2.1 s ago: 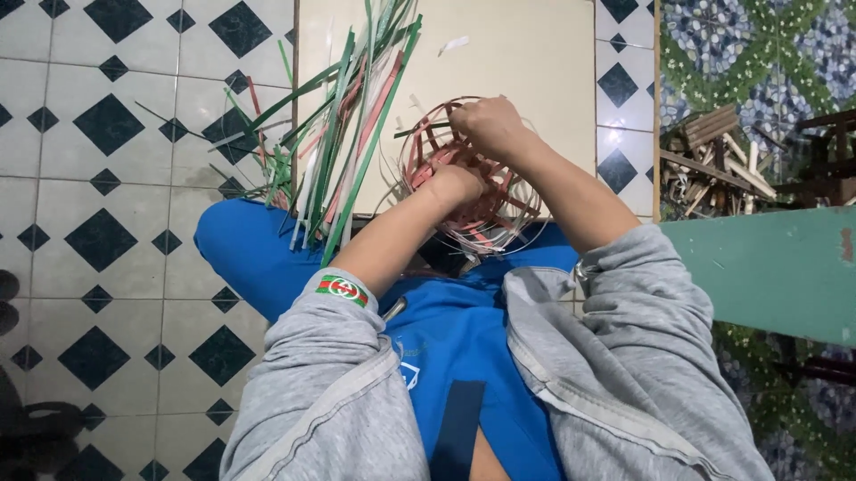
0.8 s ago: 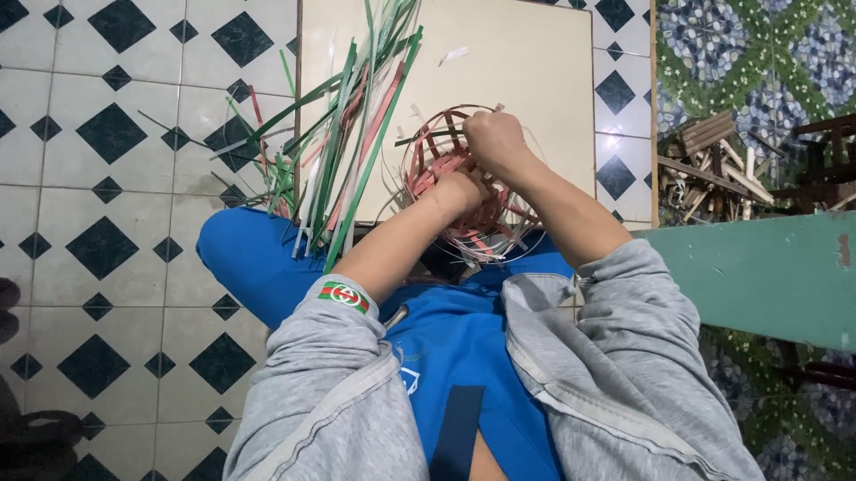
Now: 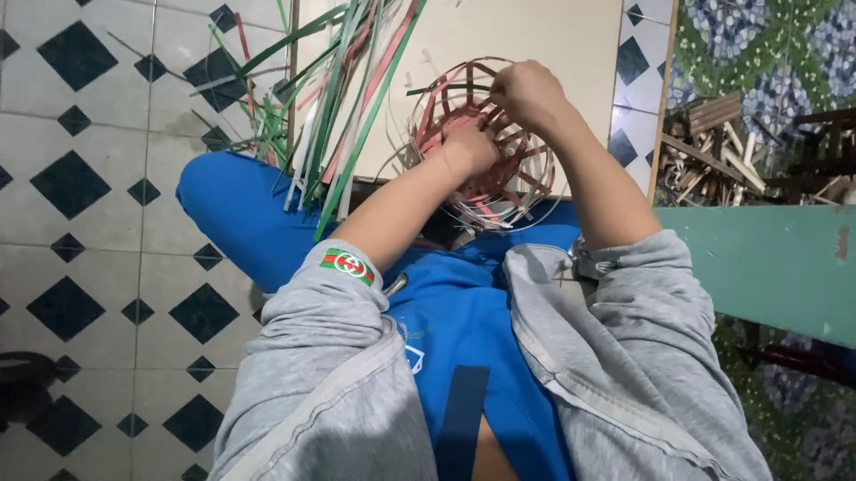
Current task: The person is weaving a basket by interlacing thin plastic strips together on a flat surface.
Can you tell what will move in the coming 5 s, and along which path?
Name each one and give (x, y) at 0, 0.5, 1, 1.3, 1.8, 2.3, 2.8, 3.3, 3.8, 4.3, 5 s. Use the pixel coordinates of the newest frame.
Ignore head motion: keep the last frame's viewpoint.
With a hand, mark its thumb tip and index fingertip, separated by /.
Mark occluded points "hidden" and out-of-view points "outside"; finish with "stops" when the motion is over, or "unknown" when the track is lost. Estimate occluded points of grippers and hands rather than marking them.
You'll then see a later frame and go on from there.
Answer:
pink woven basket: (481, 142) (481, 141) (479, 142) (479, 145) (479, 146) (480, 141) (479, 142) (480, 142) (479, 139) (474, 137) (500, 135)
left hand: (481, 156)/(499, 153) (481, 152)/(486, 157) (467, 161)/(481, 158) (486, 151)/(489, 136) (471, 165)/(486, 158) (471, 149)/(481, 158) (468, 161)/(483, 159) (474, 157)/(495, 147) (461, 196)/(510, 147) (466, 157)/(472, 150) (487, 72)/(490, 32)
right hand: (501, 96)/(496, 104) (515, 96)/(513, 104) (500, 82)/(501, 93) (494, 105)/(506, 117) (489, 99)/(493, 108) (535, 96)/(510, 104) (485, 102)/(498, 114) (494, 99)/(504, 110) (548, 83)/(541, 79) (491, 106)/(492, 100) (575, 182)/(580, 168)

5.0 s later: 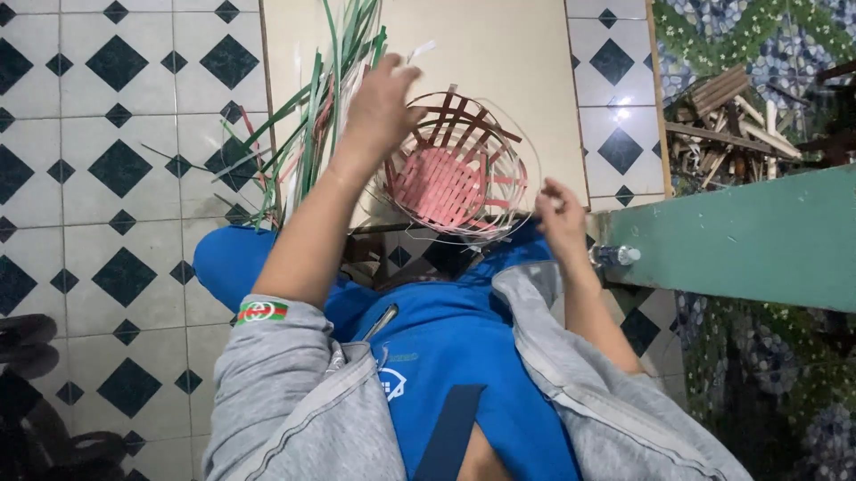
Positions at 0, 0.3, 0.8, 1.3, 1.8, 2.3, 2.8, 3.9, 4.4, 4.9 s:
pink woven basket: (452, 166) (453, 159) (442, 151) (449, 140) (448, 147) (457, 152) (462, 152) (466, 156) (467, 150) (460, 156)
left hand: (426, 113)/(421, 80) (420, 133)/(409, 93) (390, 162)/(367, 118) (401, 153)/(385, 116) (422, 192)/(457, 158) (466, 202)/(454, 148) (487, 172)/(460, 145) (484, 209)/(461, 147) (478, 220)/(462, 148) (455, 223)/(452, 164)
right hand: (537, 194)/(543, 179) (507, 204)/(518, 179) (509, 125)/(498, 136) (519, 121)/(505, 119) (530, 85)/(522, 78) (464, 131)/(465, 132) (448, 141)/(462, 128) (465, 128)/(471, 125) (463, 131)/(463, 129) (454, 138)/(456, 141)

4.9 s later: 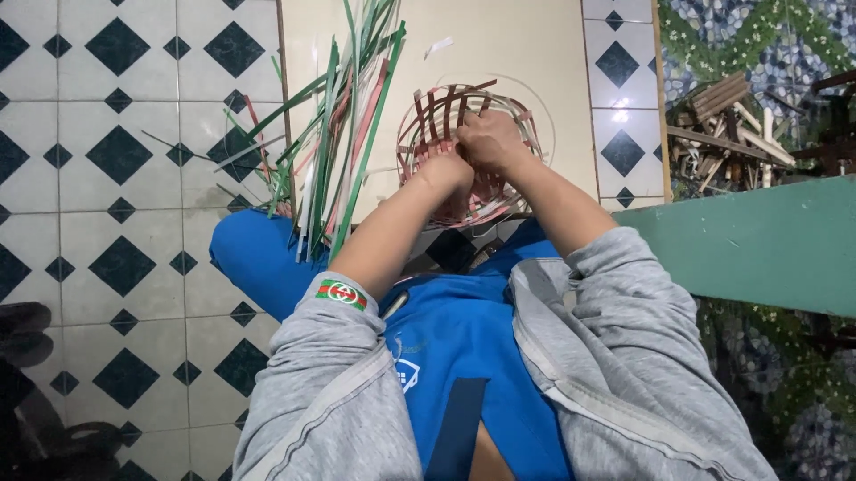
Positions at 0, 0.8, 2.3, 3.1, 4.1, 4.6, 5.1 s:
left hand: (462, 222)/(459, 163) (460, 225)/(474, 175) (457, 220)/(470, 176) (453, 220)/(457, 204) (449, 209)/(471, 178) (459, 219)/(483, 171) (461, 220)/(483, 171)
right hand: (465, 138)/(467, 141) (478, 140)/(476, 146) (487, 140)/(471, 135) (467, 135)/(469, 140) (496, 136)/(492, 137) (539, 98)/(531, 89) (500, 114)/(491, 119)

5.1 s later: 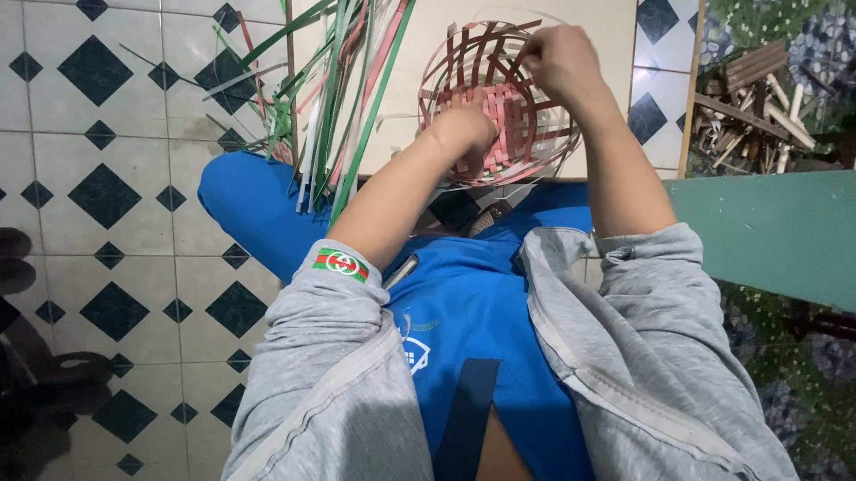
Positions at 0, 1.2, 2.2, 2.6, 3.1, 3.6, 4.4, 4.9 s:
pink woven basket: (498, 104) (494, 104) (501, 109) (506, 106) (499, 108) (484, 109) (482, 118) (484, 119)
left hand: (474, 176)/(502, 124) (468, 169)/(490, 117) (497, 150)/(500, 115) (499, 148)/(505, 124) (485, 175)/(500, 126) (470, 181)/(487, 123) (457, 162)/(485, 136) (450, 174)/(493, 129)
right hand: (530, 60)/(519, 65) (515, 110)/(524, 94) (518, 95)/(530, 101) (521, 89)/(531, 95) (540, 69)/(537, 78) (543, 83)/(537, 85) (504, 58)/(497, 61) (517, 77)/(519, 90)

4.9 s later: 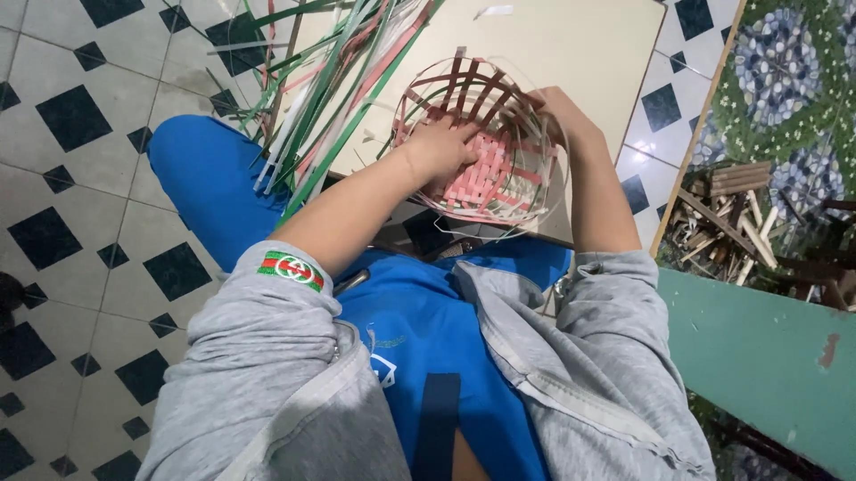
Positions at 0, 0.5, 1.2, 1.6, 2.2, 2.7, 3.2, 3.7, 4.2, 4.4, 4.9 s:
bundle of green, white and pink strips: (329, 94) (329, 94) (329, 94) (329, 94) (329, 94) (329, 94) (354, 88) (353, 76) (357, 79) (353, 81) (361, 86)
left hand: (431, 187)/(483, 156) (455, 174)/(478, 164) (463, 173)/(471, 167) (485, 157)/(488, 131) (466, 173)/(501, 169) outside (374, 70)/(367, 54) (350, 83)/(358, 75) (330, 39)/(320, 30) (335, 22)/outside (380, 110)/(375, 37)
right hand: (520, 115)/(519, 128) (517, 108)/(524, 111) (547, 156)/(533, 125) (492, 144)/(494, 134) (579, 163)/(579, 140) (563, 197)/(563, 190) (595, 201)/(601, 188) (588, 196)/(591, 183) (594, 208)/(600, 198) (591, 207)/(597, 199) (573, 204)/(577, 194)

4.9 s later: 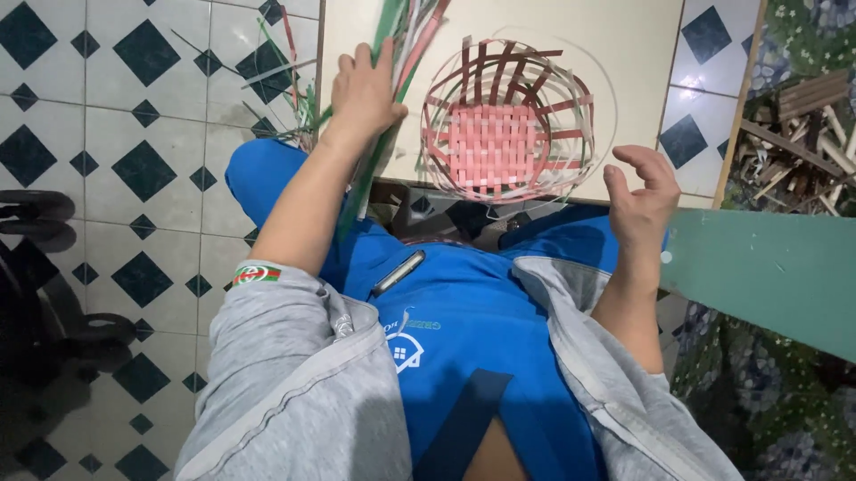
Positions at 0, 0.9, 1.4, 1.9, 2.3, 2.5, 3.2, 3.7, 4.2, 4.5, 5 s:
pink woven basket: (506, 123) (555, 122) (559, 124) (560, 130) (560, 130) (560, 130) (563, 131) (543, 145) stops
bundle of green, white and pink strips: (383, 91) (393, 94) (411, 53) (403, 85) (413, 82) stops
single white plastic strip: hidden hidden hidden (436, 53) (565, 207) (571, 207) (587, 208) (596, 208) stops
left hand: (405, 109)/(388, 41) (375, 65)/(360, 35) (403, 105)/(396, 102) (425, 76)/(424, 75) (507, 218)/(494, 219) (541, 223)/(535, 218) (585, 153)/(603, 124) (539, 212)/(553, 175) (541, 204)/(585, 146) (561, 165)/(595, 134) (562, 159)/(589, 131)
right hand: (612, 164)/(615, 153) (547, 200)/(541, 192) (540, 208)/(540, 184) (547, 187)/(553, 172) (553, 240)/(555, 248) (561, 215)/(570, 212) (675, 193)/(676, 182) (643, 213)/(640, 203) (622, 189)/(618, 182) (596, 189)/(599, 184) (607, 170)/(609, 168)

